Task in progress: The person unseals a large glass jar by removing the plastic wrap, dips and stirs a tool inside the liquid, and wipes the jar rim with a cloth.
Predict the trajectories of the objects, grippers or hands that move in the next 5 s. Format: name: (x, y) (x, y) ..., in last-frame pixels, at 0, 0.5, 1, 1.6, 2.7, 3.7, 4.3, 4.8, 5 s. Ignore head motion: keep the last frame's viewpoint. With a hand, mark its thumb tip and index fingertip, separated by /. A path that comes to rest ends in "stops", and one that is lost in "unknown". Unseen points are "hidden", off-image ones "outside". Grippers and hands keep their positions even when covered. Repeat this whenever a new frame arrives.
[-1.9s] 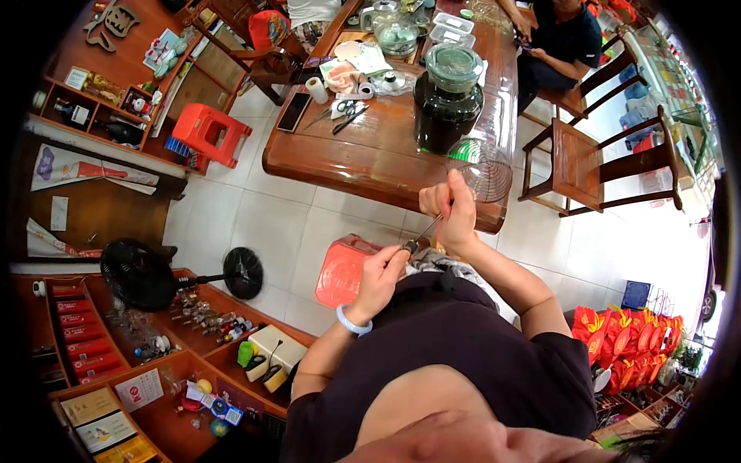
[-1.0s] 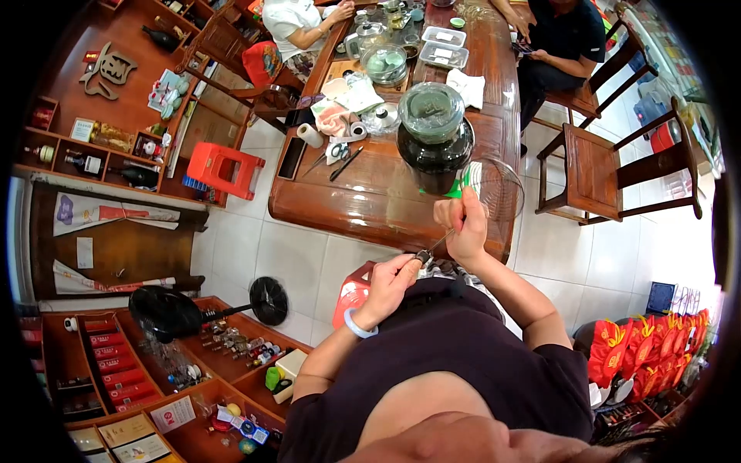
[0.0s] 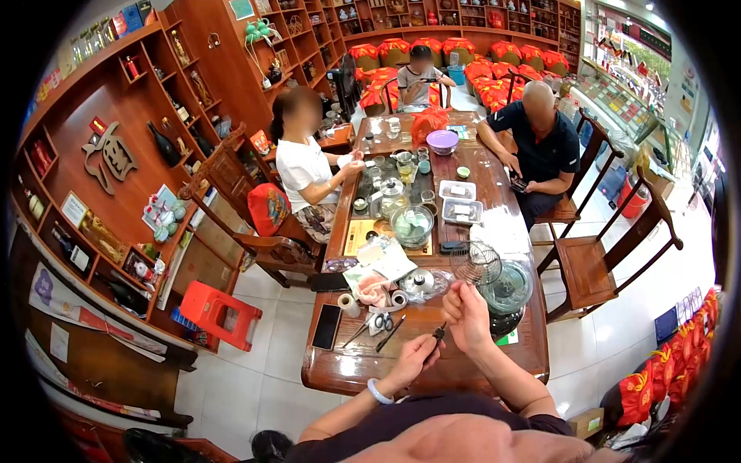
wire skimmer with black handle: (454, 309) (489, 327) (503, 334) (503, 333) (488, 299) (486, 311) (482, 304) (499, 314) (500, 315)
left hand: (433, 338)/(443, 346) (451, 350)/(456, 356) (459, 361)/(463, 361) (460, 363)/(464, 357) (465, 343)/(474, 344) (464, 341)/(470, 346) (462, 335)/(470, 331) (459, 332)/(459, 318) (460, 340)/(460, 326)
right hand: (467, 282)/(456, 294) (483, 325)/(493, 345) (489, 338)/(496, 358) (488, 338)/(494, 358) (507, 278)/(488, 273) (509, 267)/(500, 295) (498, 281)/(484, 293) (498, 310)/(486, 317) (497, 309)/(489, 321)

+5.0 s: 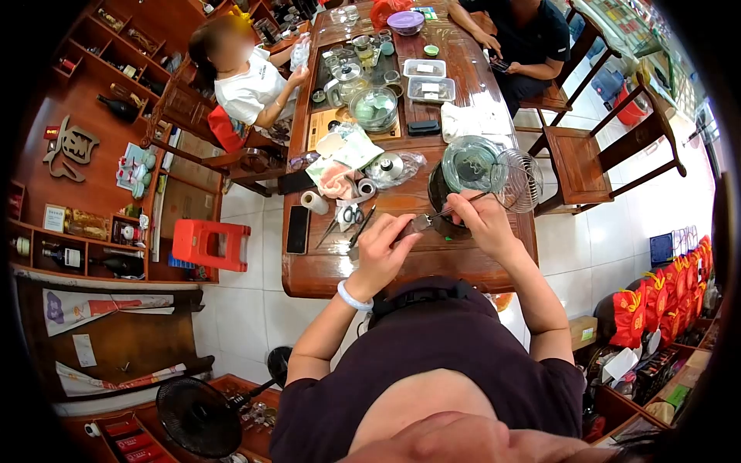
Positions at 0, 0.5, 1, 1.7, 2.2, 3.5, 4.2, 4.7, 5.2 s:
wire skimmer with black handle: (461, 205) (464, 219) (446, 192) (404, 196) (420, 239) (386, 236) (380, 225) (380, 233) (383, 222)
left hand: (414, 236)/(411, 218) (423, 242)/(422, 226) (419, 225)/(417, 214) (367, 193)/(379, 192) (374, 250)/(378, 249) (364, 215)/(375, 220) (343, 195)/(363, 204) (340, 202)/(361, 214) (340, 187)/(365, 199)
right hand: (455, 197)/(449, 212) (458, 208)/(462, 237) (439, 198)/(444, 211) (444, 239)/(441, 238) (470, 259)/(480, 260) (429, 268)/(430, 282) (433, 263)/(434, 280) (433, 268)/(437, 284) (430, 259)/(432, 273)

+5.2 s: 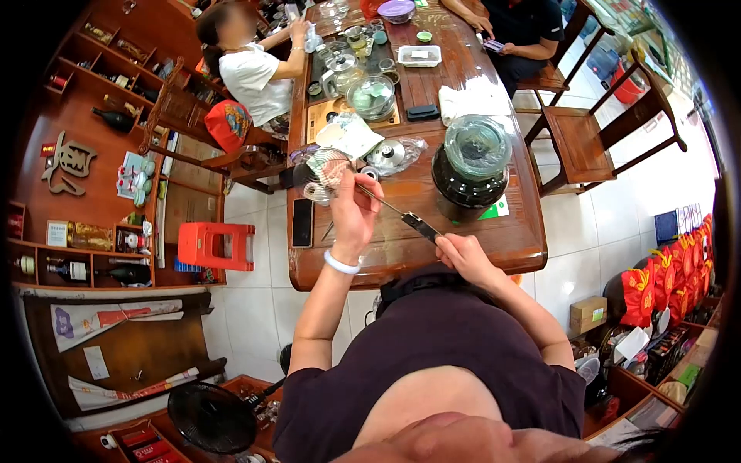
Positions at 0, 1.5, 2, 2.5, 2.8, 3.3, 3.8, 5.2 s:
wire skimmer with black handle: (389, 205) (578, 138) (556, 129) (501, 150) (551, 169) (566, 143) (592, 179) (499, 163)
clear plastic wrap: (477, 157) (458, 141) (447, 148) (477, 183) (499, 189) (537, 188) (524, 106) (409, 205)
left hand: (343, 172)/(369, 182) (446, 111)/(449, 113) (418, 120)/(420, 120) (452, 228)/(452, 227) (493, 274)/(503, 266) (533, 191)/(534, 180) (544, 85)/(543, 94) (346, 247)/(355, 241)
right hand: (439, 240)/(442, 255) (536, 179)/(525, 181) (519, 175)/(509, 181) (473, 207)/(469, 208) (510, 219)/(511, 213) (554, 193)/(549, 195) (563, 203)/(555, 208) (468, 200)/(467, 198)

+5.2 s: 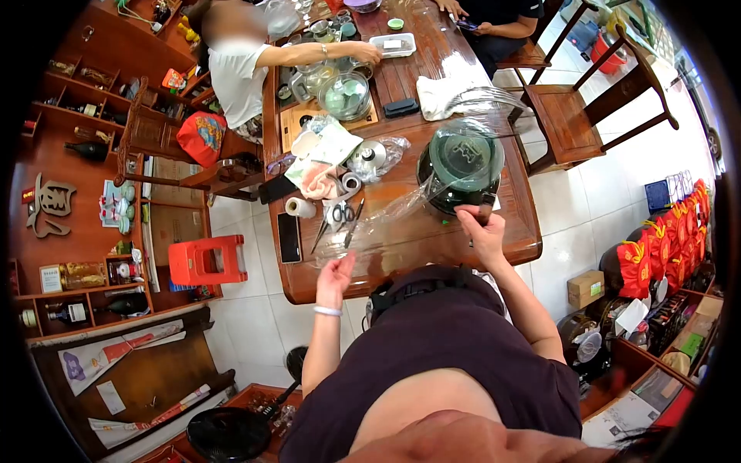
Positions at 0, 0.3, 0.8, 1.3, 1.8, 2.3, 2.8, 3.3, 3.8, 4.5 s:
wire skimmer with black handle: (491, 171) (471, 155) (508, 167) (541, 134) (536, 108) (539, 97) (538, 98) (541, 100) (545, 74) (533, 88)
clear plastic wrap: (396, 211) (415, 227) (470, 224) (524, 176) (517, 153) (519, 143) (532, 140) (543, 134) (534, 126) (530, 126)
left hand: (336, 262)/(345, 254) (373, 286)/(380, 287) (371, 264)/(366, 276) (472, 190)/(473, 130) (467, 151)/(464, 114) (482, 193)/(507, 128) (478, 186)/(509, 134) stops
right hand: (460, 215)/(459, 211) (442, 208)/(442, 204) (499, 214)/(499, 212) (546, 184)/(546, 184) (541, 154)/(540, 153) (540, 142)/(540, 140) (545, 140)/(544, 139) (553, 138)/(552, 138) (556, 124)/(556, 124) (543, 124)/(544, 124)

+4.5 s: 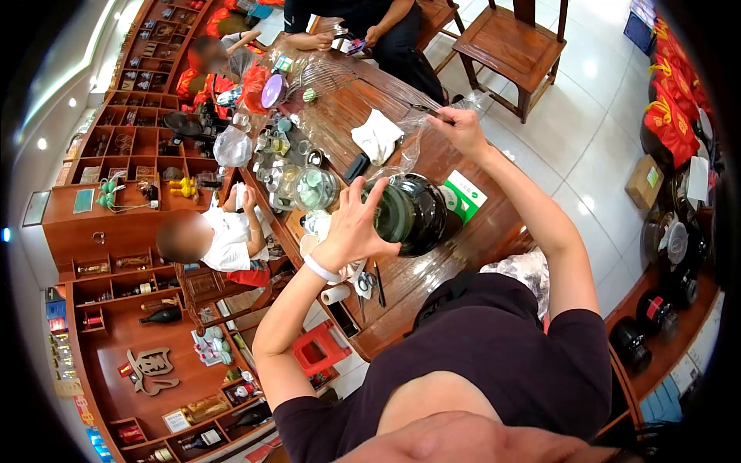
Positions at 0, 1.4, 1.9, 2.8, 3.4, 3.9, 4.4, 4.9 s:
wire skimmer with black handle: (394, 97) (350, 103) (337, 140) (384, 140) (368, 140) (417, 121) (430, 114) (447, 105)
green glass jar lid: (388, 214) (314, 207) (329, 226) (357, 196) (347, 199) (366, 191) (384, 183) (378, 188)
clear plastic wrap: (417, 137) (331, 141) (371, 162) (403, 150) (447, 157) stops
left hand: (393, 243)/(386, 178) (305, 230)/(301, 168) (306, 225)/(323, 203) (337, 186)/(358, 182) (322, 195)/(349, 181) unknown
right hand: (431, 120)/(435, 116) (393, 126)/(405, 124) (386, 154)/(390, 149) (416, 157)/(419, 152) (399, 139)/(403, 135) (450, 128)/(456, 130) (459, 121)/(467, 125) (472, 127)/(480, 132)

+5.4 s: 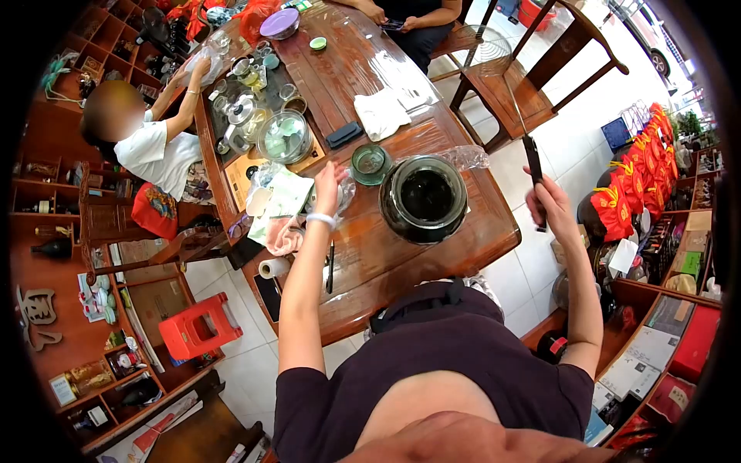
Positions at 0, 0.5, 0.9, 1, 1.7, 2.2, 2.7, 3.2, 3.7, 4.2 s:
wire skimmer with black handle: (520, 119) (506, 214) (457, 257) (434, 280) (404, 313) (406, 295) (400, 292) (385, 282) (425, 259) (501, 220)
left hand: (331, 162)/(339, 164) (350, 236)/(346, 226) (383, 260)/(364, 226) (355, 270)/(354, 242) (342, 294)/(349, 286) (340, 279)/(347, 270) (311, 278)/(316, 249) (354, 276)/(368, 266) (380, 284)/(403, 261) (369, 263)/(375, 253)
right hand: (540, 183)/(528, 174) (583, 264)/(575, 246) (548, 290)/(536, 277) (531, 297)/(519, 289) (483, 324)/(478, 326) (487, 309)/(482, 312) (492, 304)/(473, 295) (465, 308)/(449, 300) (504, 301)/(489, 283) (591, 266)/(583, 254)

